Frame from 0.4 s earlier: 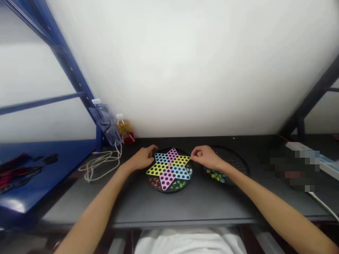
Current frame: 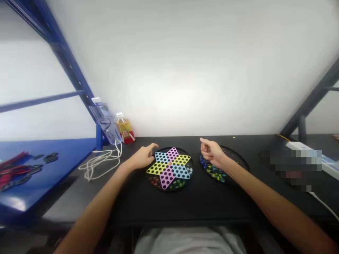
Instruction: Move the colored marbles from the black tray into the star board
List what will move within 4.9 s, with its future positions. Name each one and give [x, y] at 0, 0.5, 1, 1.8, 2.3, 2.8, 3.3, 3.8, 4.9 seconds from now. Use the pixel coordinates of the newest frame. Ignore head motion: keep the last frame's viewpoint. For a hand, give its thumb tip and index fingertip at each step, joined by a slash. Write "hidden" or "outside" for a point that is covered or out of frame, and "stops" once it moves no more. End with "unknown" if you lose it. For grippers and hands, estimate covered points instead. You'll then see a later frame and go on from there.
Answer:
handful of white marbles: [190, 169] [190, 169] [190, 169] [190, 169] [190, 169] [190, 169] [195, 159] [201, 149] hidden
left hand: [151, 158]/[159, 148] [151, 158]/[159, 149] [151, 158]/[159, 149] [151, 158]/[159, 150] [151, 158]/[158, 150] [151, 158]/[158, 151] [151, 158]/[159, 151] [151, 158]/[159, 151] [198, 150]/[205, 130]
right hand: [202, 140]/[205, 149] [190, 164]/[191, 166] [190, 163]/[192, 165] [190, 166]/[193, 169] [190, 162]/[190, 163] [194, 149]/[203, 158] [190, 166]/[191, 166] [200, 144]/[200, 153] [191, 166]/[192, 167]

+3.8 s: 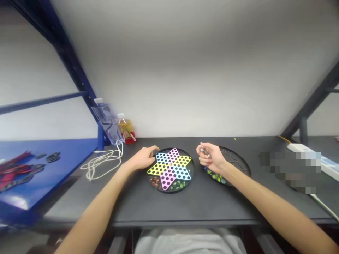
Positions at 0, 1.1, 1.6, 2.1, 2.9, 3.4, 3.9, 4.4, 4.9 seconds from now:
handful of white marbles: [202, 150] hidden hidden hidden hidden [213, 147] [221, 146] [218, 153] [214, 161]
left hand: [152, 159]/[160, 151] [200, 151]/[207, 131] unknown
right hand: [201, 145]/[201, 154] [192, 167]/[193, 168] unknown

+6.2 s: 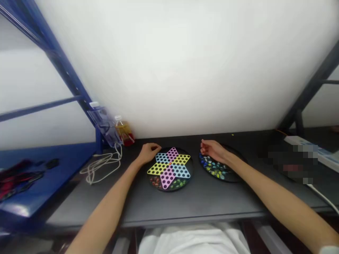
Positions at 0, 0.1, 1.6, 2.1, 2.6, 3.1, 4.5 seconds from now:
left hand: [161, 148]/[162, 149] [161, 148]/[162, 149] [155, 155]/[158, 154] [158, 149]/[161, 151] stops
right hand: [203, 140]/[203, 147] [204, 140]/[204, 146] [194, 166]/[195, 168] [199, 152]/[197, 150] [192, 165]/[194, 163] [195, 148]/[196, 153] [190, 160]/[195, 164]

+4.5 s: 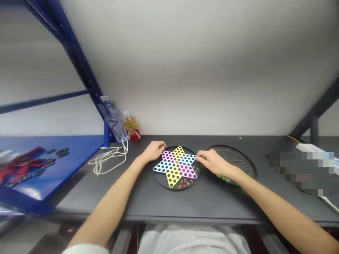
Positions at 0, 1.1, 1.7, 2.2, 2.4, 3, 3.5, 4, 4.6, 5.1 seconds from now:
handful of green marbles: [197, 169] hidden hidden hidden hidden hidden hidden [214, 146] [222, 143] [228, 142]
right hand: [196, 159]/[201, 164] [197, 155]/[207, 162] [199, 153]/[198, 156] [204, 143]/[206, 151] [202, 149]/[205, 155] [204, 156]/[203, 155] [202, 157]/[201, 157] [209, 138]/[213, 146] [197, 170]/[197, 172] [225, 134]/[222, 139]

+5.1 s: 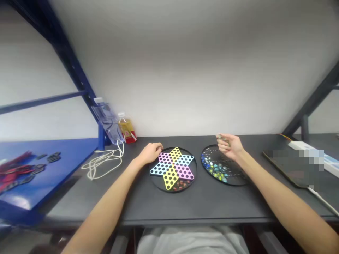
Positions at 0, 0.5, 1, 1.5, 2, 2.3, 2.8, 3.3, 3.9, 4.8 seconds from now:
handful of green marbles: [224, 142] [220, 150] [216, 157] [217, 166] [217, 166] [217, 166] [217, 166] hidden hidden hidden
right hand: [220, 135]/[218, 139] [209, 142]/[215, 148] [208, 142]/[212, 149] [208, 142]/[211, 149] [207, 143]/[211, 150] [205, 144]/[209, 151] [206, 142]/[210, 150] [193, 164]/[193, 164] [194, 166]/[194, 162] [193, 160]/[193, 160]

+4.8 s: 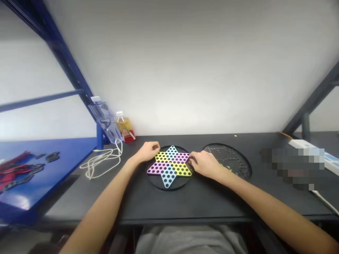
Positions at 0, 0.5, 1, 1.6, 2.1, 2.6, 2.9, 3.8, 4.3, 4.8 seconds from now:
red glass marble: hidden hidden hidden hidden [193, 153] [198, 148] hidden hidden hidden hidden
right hand: [192, 159]/[192, 159] [192, 162]/[193, 162] [194, 161]/[194, 160] [194, 161]/[194, 161] [194, 154]/[195, 153] [201, 149]/[198, 148] [205, 151]/[202, 152] [197, 158]/[201, 155] stops

